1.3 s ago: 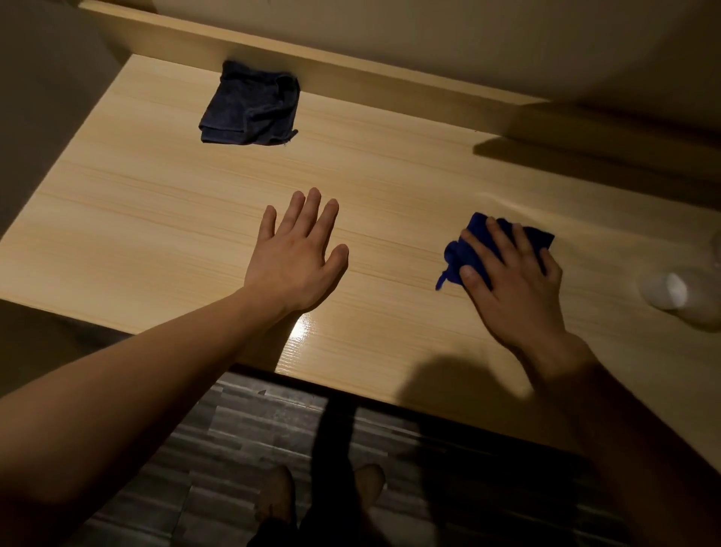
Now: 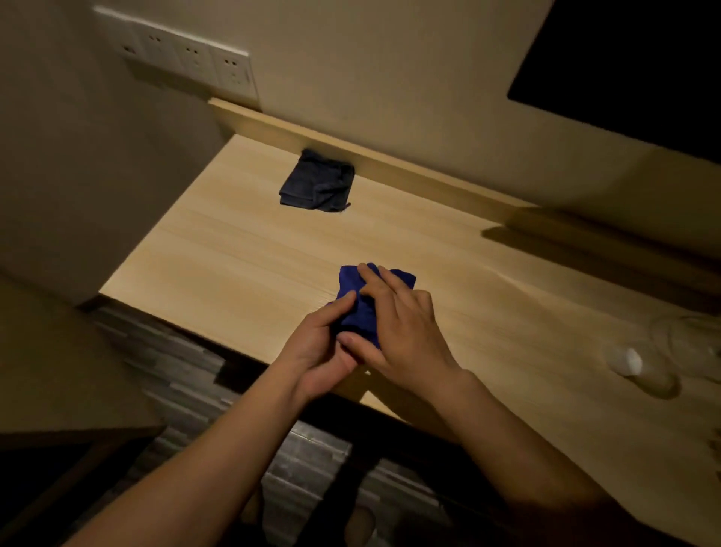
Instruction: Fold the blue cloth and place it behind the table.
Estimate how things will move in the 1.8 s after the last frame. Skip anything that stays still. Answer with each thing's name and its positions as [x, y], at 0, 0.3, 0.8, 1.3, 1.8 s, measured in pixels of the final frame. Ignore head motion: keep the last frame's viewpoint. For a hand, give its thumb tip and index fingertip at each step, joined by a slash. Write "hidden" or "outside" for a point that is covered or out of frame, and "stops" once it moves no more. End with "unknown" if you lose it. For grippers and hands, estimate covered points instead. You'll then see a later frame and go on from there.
bright blue cloth: [372, 302] [299, 262] [231, 192] [244, 163] [255, 166]
left hand: [360, 298]/[380, 290] [278, 248]/[303, 242] [209, 180]/[219, 172] [232, 160]/[238, 135] [253, 170]/[255, 144]
right hand: [341, 334]/[359, 286] [336, 242]/[323, 259] [253, 178]/[250, 179] [259, 165]/[277, 152] [254, 168]/[280, 154]

